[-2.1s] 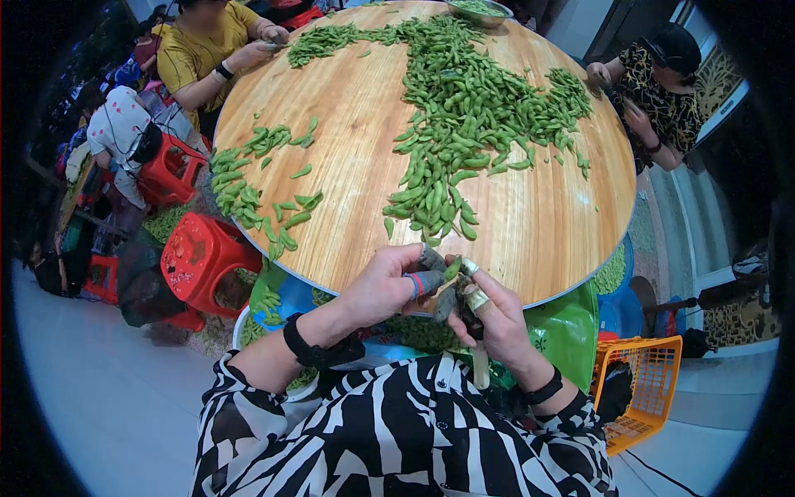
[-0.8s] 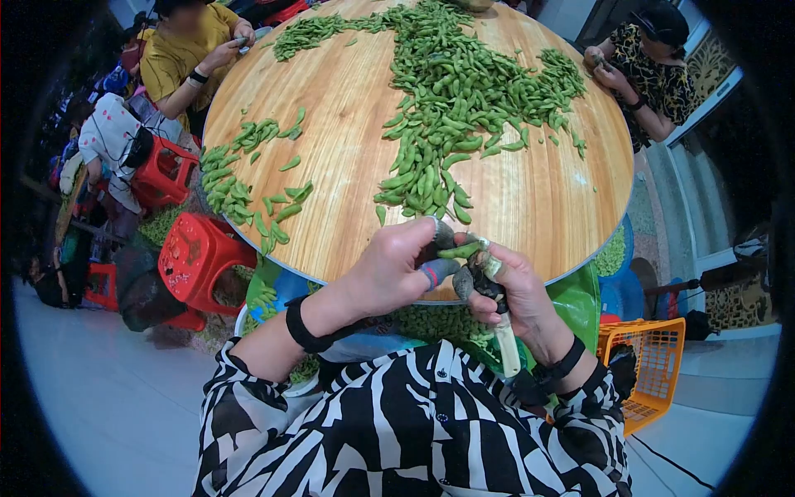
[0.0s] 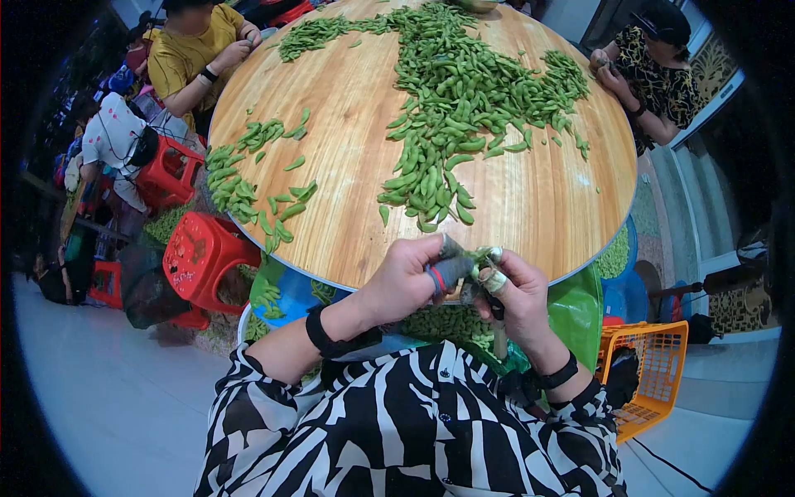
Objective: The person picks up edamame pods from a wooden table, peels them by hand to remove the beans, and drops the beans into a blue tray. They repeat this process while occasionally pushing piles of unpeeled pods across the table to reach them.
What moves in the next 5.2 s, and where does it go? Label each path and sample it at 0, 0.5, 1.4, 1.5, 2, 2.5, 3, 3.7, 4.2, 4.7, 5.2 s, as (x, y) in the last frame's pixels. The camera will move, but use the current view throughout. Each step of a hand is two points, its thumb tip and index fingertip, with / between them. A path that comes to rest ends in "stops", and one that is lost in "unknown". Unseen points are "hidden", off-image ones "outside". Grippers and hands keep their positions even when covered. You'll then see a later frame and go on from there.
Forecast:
small knife with pale handle: (497, 321) (493, 307) (505, 327) (500, 326) (488, 328) (483, 326) (495, 329) (490, 297) (488, 320) (491, 315) (485, 317)
green edamame pod: (476, 257) (475, 292) (315, 176) stops
green edamame pod: hidden hidden hidden (393, 199) (400, 222) (459, 252) (465, 260) (464, 281) (291, 170) (291, 169) (304, 178)
left hand: (458, 263)/(463, 264) (459, 304)/(464, 289) (358, 200)/(370, 182) (388, 207)/(390, 198) (403, 235)/(406, 219) (450, 258)/(447, 239) (448, 259)/(448, 247) (452, 282)/(453, 269) (291, 176)/(295, 168) (291, 167)/(290, 159) (299, 177)/(301, 169)
right hand: (484, 272)/(471, 253) (479, 308)/(488, 293) (513, 270)/(487, 270) (508, 269)/(484, 264) (485, 271)/(457, 265) (478, 272)/(456, 246) (482, 273)/(460, 249) (473, 302)/(475, 283) (470, 326)/(477, 316) (487, 309)/(473, 303) (484, 308)/(472, 300)

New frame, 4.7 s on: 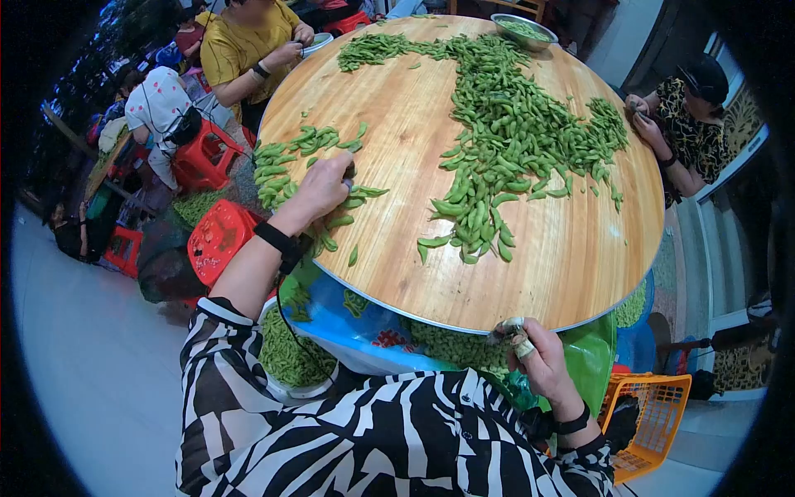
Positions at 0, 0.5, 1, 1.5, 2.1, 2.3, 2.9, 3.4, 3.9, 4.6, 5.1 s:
small knife with pale handle: (519, 348) (513, 350) (530, 358) (542, 337) (522, 356) (513, 362) (508, 360) (524, 365) (528, 333) (521, 364) (524, 367)
green edamame pod: (349, 181) (360, 193) (379, 199) stops
green edamame pod: hidden hidden hidden hidden (464, 281) (485, 298) (500, 295) (508, 304) (515, 321) (511, 303) (506, 311)
left hand: (346, 178)/(346, 170) (351, 190)/(355, 182) (343, 184)/(345, 177) (453, 266)/(466, 253) (479, 286)/(477, 275) (480, 299)/(484, 288) (492, 301)/(491, 284) (493, 304)/(492, 285) (502, 324)/(504, 306) (500, 316)/(505, 306) (492, 315)/(498, 310)
right hand: (517, 342)/(505, 335) (514, 341)/(504, 333) (529, 330)/(514, 324) (557, 291)/(538, 278) (528, 303)/(507, 285) (516, 309)/(497, 289) (517, 312)/(494, 289) (515, 323)/(502, 295) (513, 330)/(516, 311) (521, 324)/(507, 298) (514, 327)/(499, 303)

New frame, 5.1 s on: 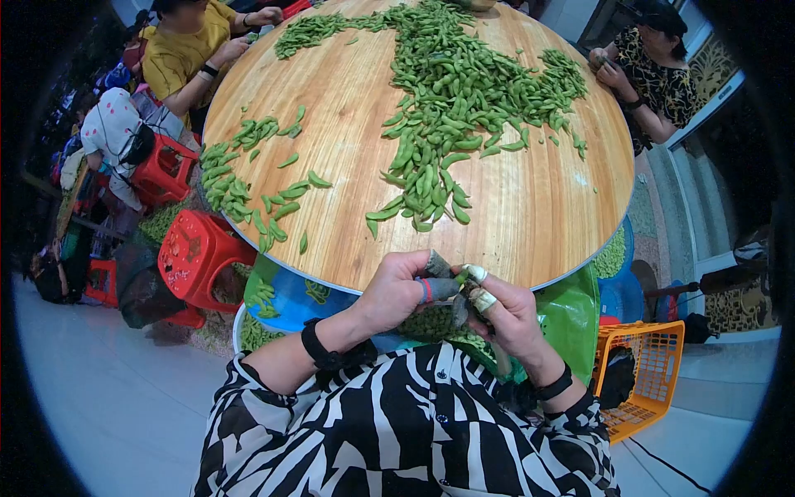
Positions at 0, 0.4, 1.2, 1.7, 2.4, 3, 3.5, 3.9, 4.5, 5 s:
small knife with pale handle: (494, 335) (495, 314) (490, 321) (491, 329) (478, 330) (487, 333) (489, 336) (491, 327) (482, 297) (493, 309)
green edamame pod: (462, 278) (477, 292) hidden hidden (315, 246) stops
green edamame pod: hidden hidden hidden (374, 233) (448, 254) (457, 264) (454, 261) (452, 264) (468, 285) (477, 310)
left hand: (452, 284)/(458, 277) (467, 284)/(473, 284) (375, 223)/(370, 212) (372, 214)/(371, 204) (438, 260)/(435, 242) (436, 268)/(434, 252) (445, 277)/(445, 258) (441, 257)/(445, 258) (448, 295)/(453, 288) (460, 317)/(465, 308)
right hand: (478, 294)/(457, 269) (483, 307)/(477, 276) (487, 308)/(472, 285) (474, 285)/(451, 267) (469, 270)/(442, 248) (475, 276)/(445, 261) (476, 268)/(449, 256) (476, 271)/(456, 263) (469, 305)/(483, 282) (488, 312)/(498, 298)

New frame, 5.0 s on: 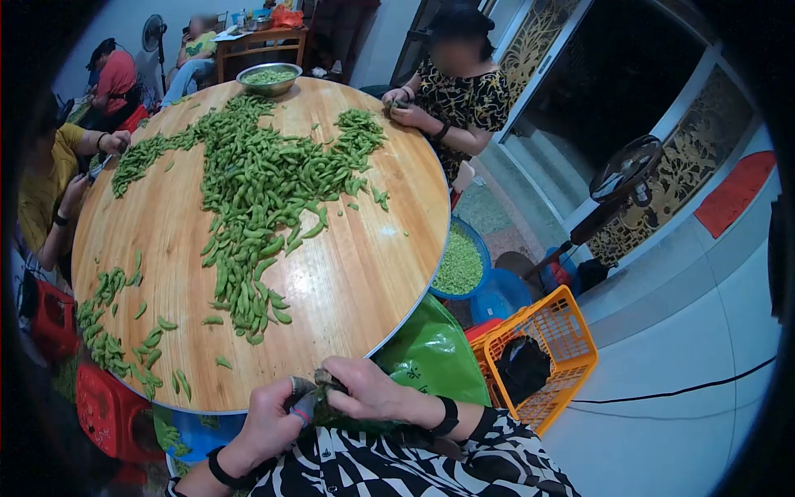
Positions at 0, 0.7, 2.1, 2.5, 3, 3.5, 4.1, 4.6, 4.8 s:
small knife with pale handle: (333, 388) (332, 395) (320, 406) (323, 403) (319, 411) (325, 412) (326, 416) (330, 405) (318, 385)
green edamame pod: (318, 395) (321, 405) hidden (174, 354) stops
green edamame pod: hidden hidden (218, 308) (250, 351) (265, 366) (267, 377) (268, 375) (273, 384) (280, 392)
left hand: (310, 405)/(311, 396) (322, 418)/(321, 403) (210, 324)/(209, 316) (254, 353)/(259, 340) (272, 373)/(262, 348) (263, 376)/(262, 357) (271, 386)/(274, 364) (277, 386)/(286, 385) (287, 392)/(294, 396)
right hand: (330, 392)/(333, 378) (330, 405)/(333, 392) (308, 396)/(294, 388) (299, 369)/(276, 354) (296, 373)/(274, 356) (295, 373)/(272, 361) (295, 374)/(274, 362) (307, 387)/(293, 367) (301, 397)/(294, 376)

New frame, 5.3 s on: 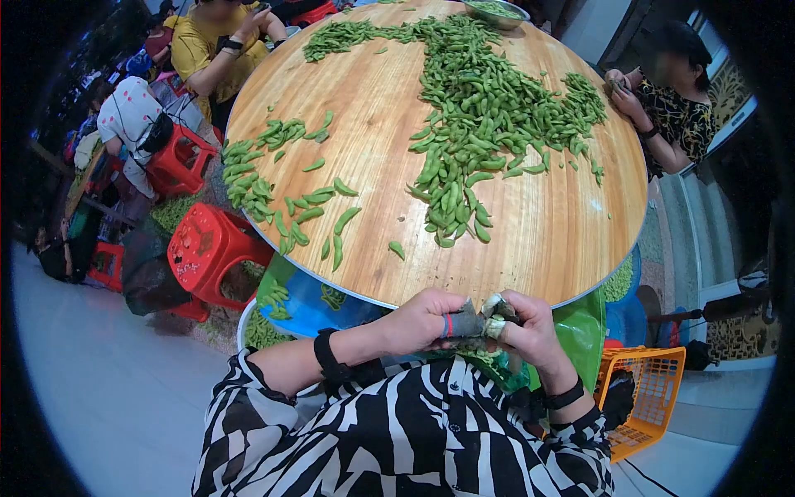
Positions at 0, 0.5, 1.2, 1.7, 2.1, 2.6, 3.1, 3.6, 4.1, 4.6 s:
small knife with pale handle: (508, 326) (494, 323) (491, 328) (494, 337) (508, 346) (496, 345) (502, 351) (497, 350) (506, 310) (492, 319)
green edamame pod: (482, 323) (461, 324) (375, 255) (323, 213) stops
green edamame pod: hidden hidden hidden (423, 193) (449, 244) (482, 274) (481, 289) (479, 275) (486, 288) (472, 327)
left hand: (473, 328)/(470, 335) (433, 310)/(442, 289) (397, 261)/(405, 250) (406, 207)/(419, 197) (438, 251)/(442, 237) (462, 288)/(470, 280) (462, 295)/(472, 287) (465, 287)/(473, 273) (461, 305)/(467, 296) (454, 342)/(449, 331)
right hand: (489, 330)/(485, 318) (479, 331)/(479, 323) (475, 332)/(480, 323) (488, 342)/(482, 319) (505, 303)/(485, 277) (496, 294)/(477, 266) (498, 299)/(470, 282) (493, 294)/(469, 270) (487, 301)/(498, 269) (483, 323)/(490, 309)

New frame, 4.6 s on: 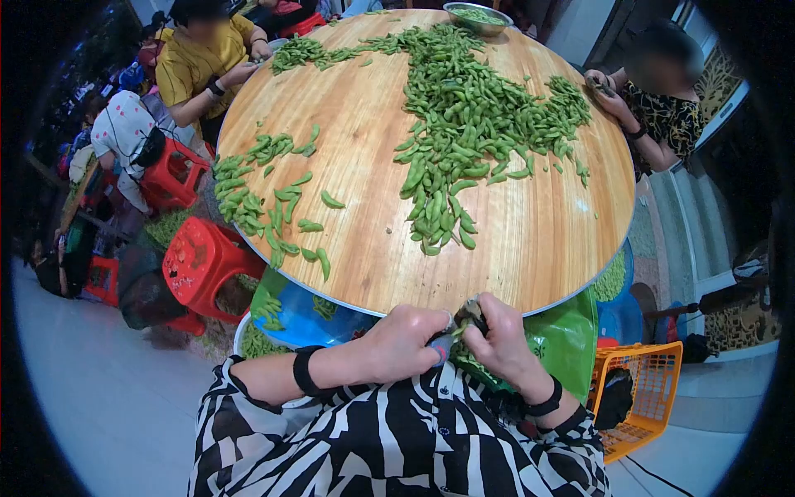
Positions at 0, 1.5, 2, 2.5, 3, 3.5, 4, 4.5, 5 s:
small knife with pale handle: (478, 323) (482, 346) (485, 353) (479, 352) (489, 315) (484, 333) (496, 343) (482, 338) (487, 347)
green edamame pod: (457, 332) (325, 238) stops
green edamame pod: hidden (467, 276) (464, 288) (461, 278) (462, 299) (464, 323) (470, 341) (361, 214) (361, 214)
green edamame pod: hidden hidden hidden hidden hidden hidden hidden (420, 229) (431, 254)
left hand: (441, 347)/(436, 337) (451, 285)/(458, 272) (443, 290)/(456, 285) (444, 284)/(449, 280) (442, 318)/(444, 311) (445, 337)/(446, 326) (455, 352)/(465, 336) (406, 239)/(410, 223) (421, 260)/(425, 249)
right hand: (469, 327)/(476, 314) (483, 299)/(459, 272) (480, 301)/(454, 283) (476, 297)/(453, 273) (469, 309)/(476, 281) (474, 337)/(483, 325) (488, 350)/(496, 335) (465, 343)/(469, 328) (483, 307)/(463, 284)

